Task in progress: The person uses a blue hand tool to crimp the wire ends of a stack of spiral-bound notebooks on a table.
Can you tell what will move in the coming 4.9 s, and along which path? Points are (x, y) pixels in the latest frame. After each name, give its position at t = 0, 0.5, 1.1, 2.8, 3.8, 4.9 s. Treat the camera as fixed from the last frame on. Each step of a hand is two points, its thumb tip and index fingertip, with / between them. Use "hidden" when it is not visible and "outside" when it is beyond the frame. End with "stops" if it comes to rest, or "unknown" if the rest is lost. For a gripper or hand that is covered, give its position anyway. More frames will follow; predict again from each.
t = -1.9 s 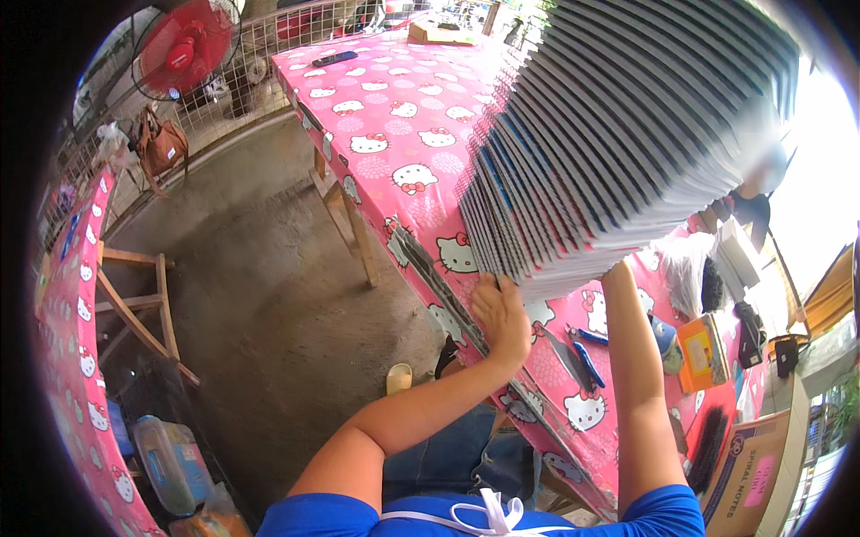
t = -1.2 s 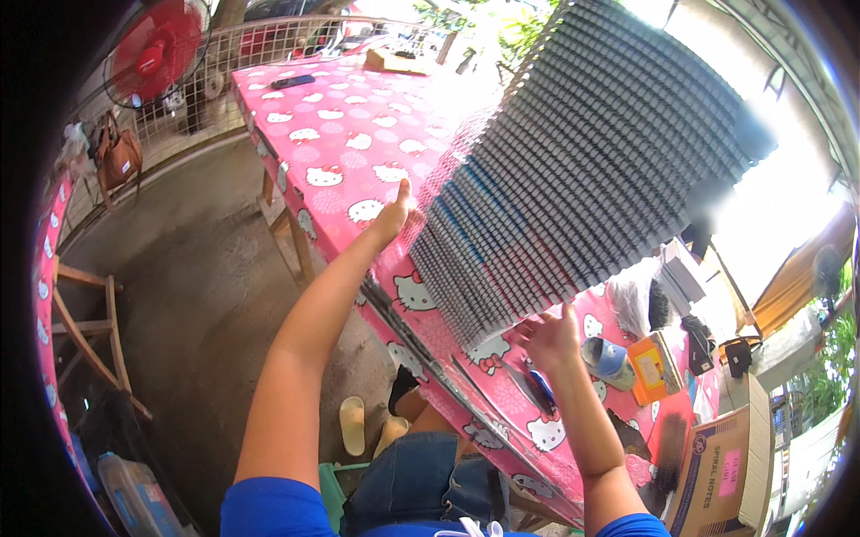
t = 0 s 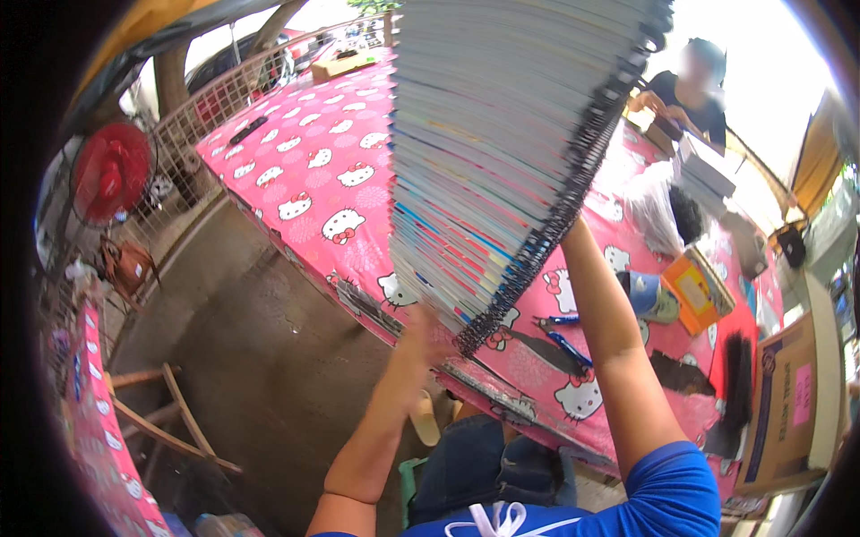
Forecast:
stack of spiral notebooks: (504, 154) (485, 144) (484, 126) (504, 132) stops
blue-handled pliers: (562, 336) (562, 336) (562, 336) (562, 336) (584, 301) outside
left hand: (401, 303)/(420, 300) (332, 152)/(395, 158) (316, 103)/(396, 112) (349, 237)/(350, 233) unknown
right hand: (566, 159)/(530, 164) (560, 226)/(605, 186) (563, 186)/(625, 129) unknown

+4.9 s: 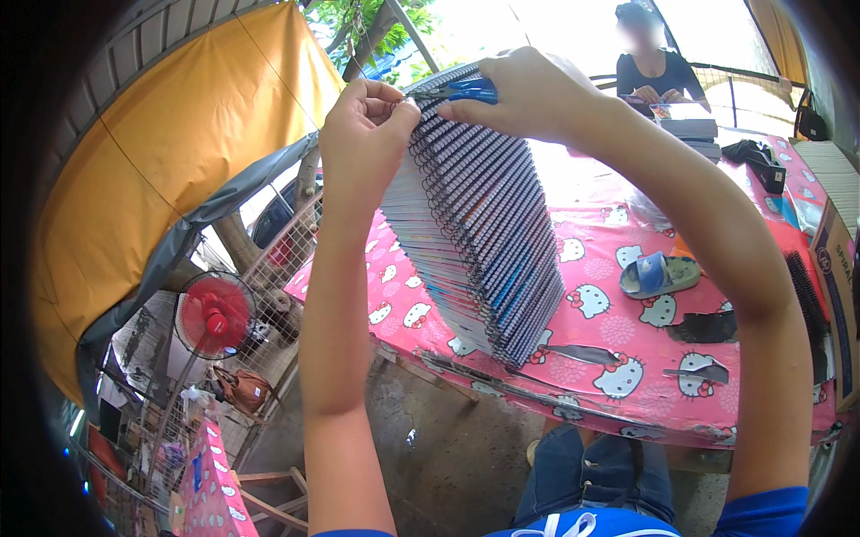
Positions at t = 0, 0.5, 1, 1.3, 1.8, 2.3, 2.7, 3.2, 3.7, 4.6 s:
blue-handled pliers: (461, 91) (471, 106) (471, 110) (474, 104) (486, 114) (481, 131) (477, 130) (477, 137) (478, 140) (490, 159)
left hand: (410, 102)/(399, 100) (397, 101)/(386, 102) (409, 107)/(387, 107) (417, 107)/(390, 107) (415, 115)/(390, 111) (414, 122)/(388, 119) (424, 129)/(395, 119) (427, 136)/(399, 129) (427, 140)/(402, 130) (437, 155)/(418, 151)
right hand: (447, 116)/(491, 89) (445, 129)/(508, 115) (452, 130)/(502, 116) (452, 129)/(508, 115) (456, 136)/(517, 123) (455, 152)/(514, 136) (452, 154)/(512, 132) (457, 160)/(514, 140) (456, 162)/(513, 143) (466, 182)/(523, 165)

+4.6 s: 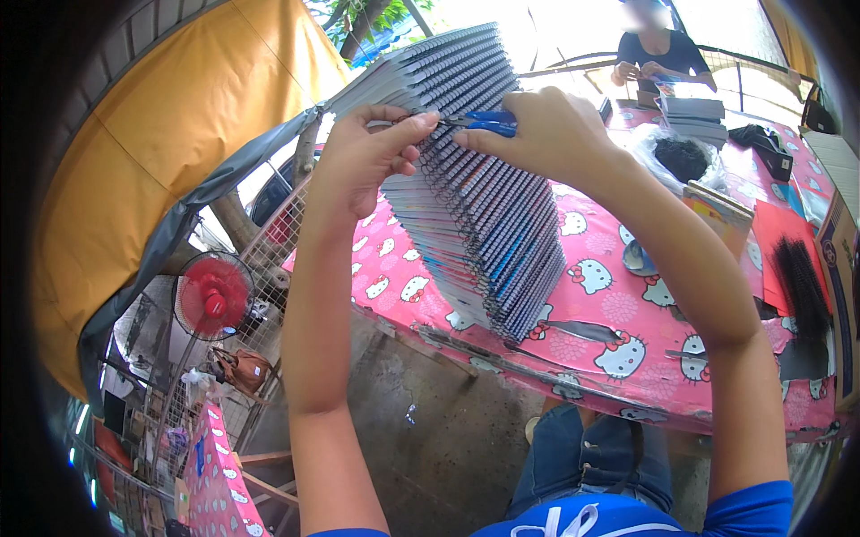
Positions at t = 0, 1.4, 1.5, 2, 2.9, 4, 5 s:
blue-handled pliers: (486, 122) (488, 147) (495, 154) (498, 168) (507, 185) (507, 209) (531, 229)
bunch of black wire offcuts: hidden (408, 145) (403, 149) (404, 160) (411, 182) (433, 202) (443, 226)
left hand: (430, 120)/(410, 117) (437, 148)/(410, 136) (431, 149)/(408, 140) (434, 158)/(408, 148) (440, 182)/(416, 172) (459, 204)/(433, 191) (469, 230)/(439, 210)
right hand: (461, 148)/(523, 132) (465, 170)/(524, 153) (472, 176)/(532, 166) (474, 188)/(534, 175) (483, 203)/(540, 187) (491, 230)/(547, 218) (510, 247)/(555, 223)

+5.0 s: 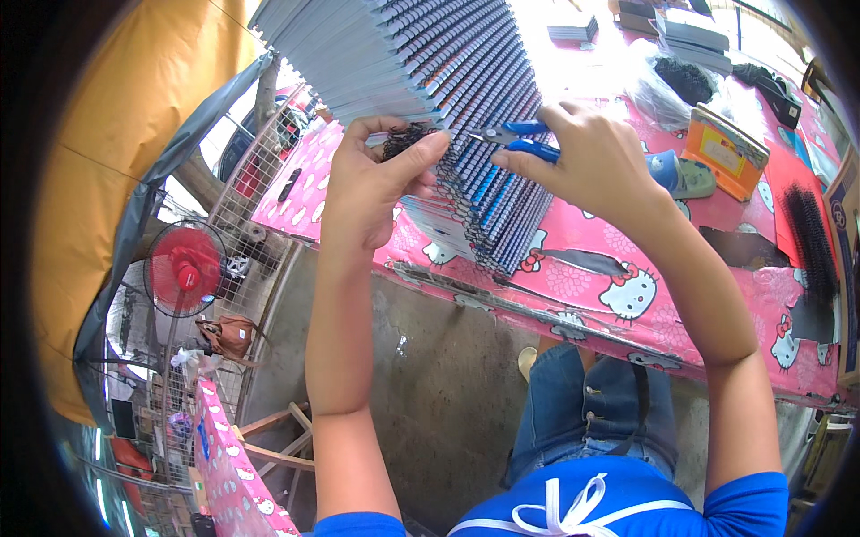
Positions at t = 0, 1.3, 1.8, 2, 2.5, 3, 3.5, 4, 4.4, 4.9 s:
blue-handled pliers: (521, 140) (510, 161) (501, 162) (521, 168) (515, 173) (507, 192) (517, 204) (519, 201) (536, 213) (533, 220)
bunch of black wire offcuts: (407, 141) (415, 167) (412, 171) (418, 174) (423, 182) (425, 191) (422, 203) (435, 219) (429, 224) (435, 232)
left hand: (441, 142)/(402, 123) (453, 169)/(404, 147) (445, 171)/(409, 149) (449, 173)/(413, 155) (456, 180)/(419, 161) (459, 192)/(427, 174) (454, 201)/(429, 184) (474, 216)/(440, 198) (467, 219)/(436, 201) (468, 228)/(442, 214)
right hand: (496, 162)/(552, 133) (495, 186)/(546, 155) (488, 188)/(547, 170) (498, 186)/(550, 162) (494, 196)/(545, 167) (497, 215)/(546, 194) (504, 225)/(554, 209) (512, 225)/(546, 184) (518, 230)/(564, 210) (514, 236)/(557, 213)

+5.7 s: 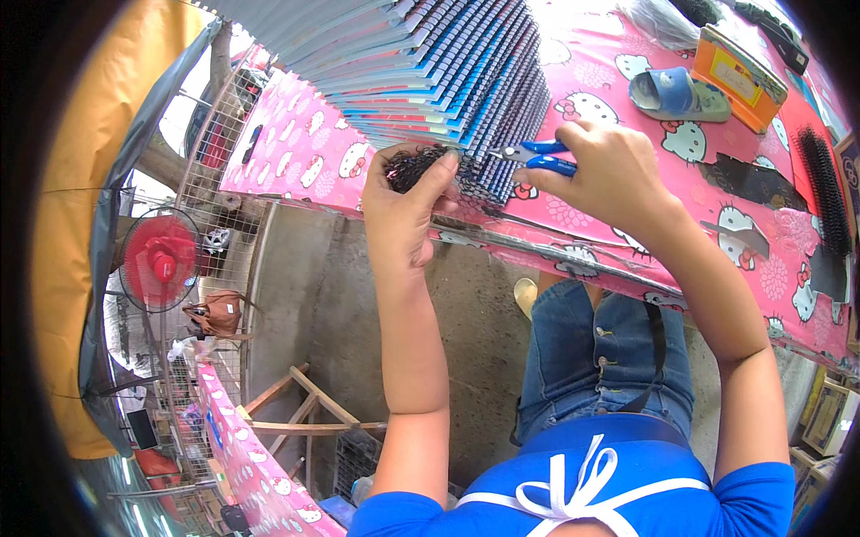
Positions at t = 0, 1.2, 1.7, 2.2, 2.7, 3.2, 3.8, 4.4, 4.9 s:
blue-handled pliers: (540, 156) (528, 170) (533, 184) (539, 181) (539, 178) (536, 186) (559, 175) (538, 188) (543, 190)
bunch of black wire offcuts: (417, 168) (432, 178) (421, 188) (433, 199) (439, 202) (458, 206) (457, 212) (462, 209) (468, 211)
left hand: (457, 159)/(422, 145) (467, 175)/(433, 160) (459, 183)/(430, 168) (469, 193)/(441, 179) (476, 196)/(442, 181) (494, 203)/(456, 186) (493, 206)/(457, 188) (496, 205)/(461, 190) (502, 206)/(461, 190)
right hand: (521, 175)/(570, 150) (518, 193)/(560, 170) (517, 198)/(559, 176) (521, 199)/(559, 165) (526, 194)/(558, 164) (529, 202)/(556, 173) (557, 194)/(581, 152) (536, 205)/(566, 178) (545, 214)/(573, 182)

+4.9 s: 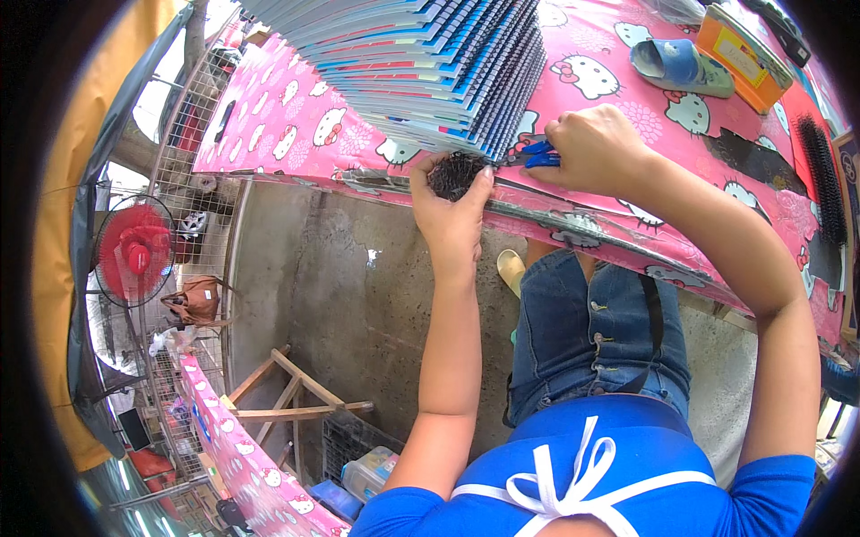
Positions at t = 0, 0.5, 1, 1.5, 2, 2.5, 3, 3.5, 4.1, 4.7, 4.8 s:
blue-handled pliers: (537, 154) (546, 154) (533, 156) (623, 160) (674, 94) (665, 95) (672, 90) (682, 90) (592, 172) (549, 160) (554, 163)
bunch of black wire offcuts: (456, 176) (447, 183) (455, 216) (622, 156) (614, 18) hidden hidden hidden hidden hidden hidden
left hand: (494, 170)/(447, 153) (480, 176)/(439, 161) (488, 214)/(459, 193) (574, 118)/(613, 123) outside outside outside outside (398, 205)/(381, 193) (424, 241)/(414, 231) (422, 242)/(413, 232)
right hand: (539, 179)/(569, 147) (548, 178)/(582, 145) (539, 170)/(536, 136) (620, 165)/(630, 127) (667, 72)/(648, 91) (658, 71)/(637, 91) (664, 64)/(643, 85) (689, 57)/(655, 82) (592, 189)/(594, 149) (550, 176)/(544, 142) (553, 175)/(544, 143)

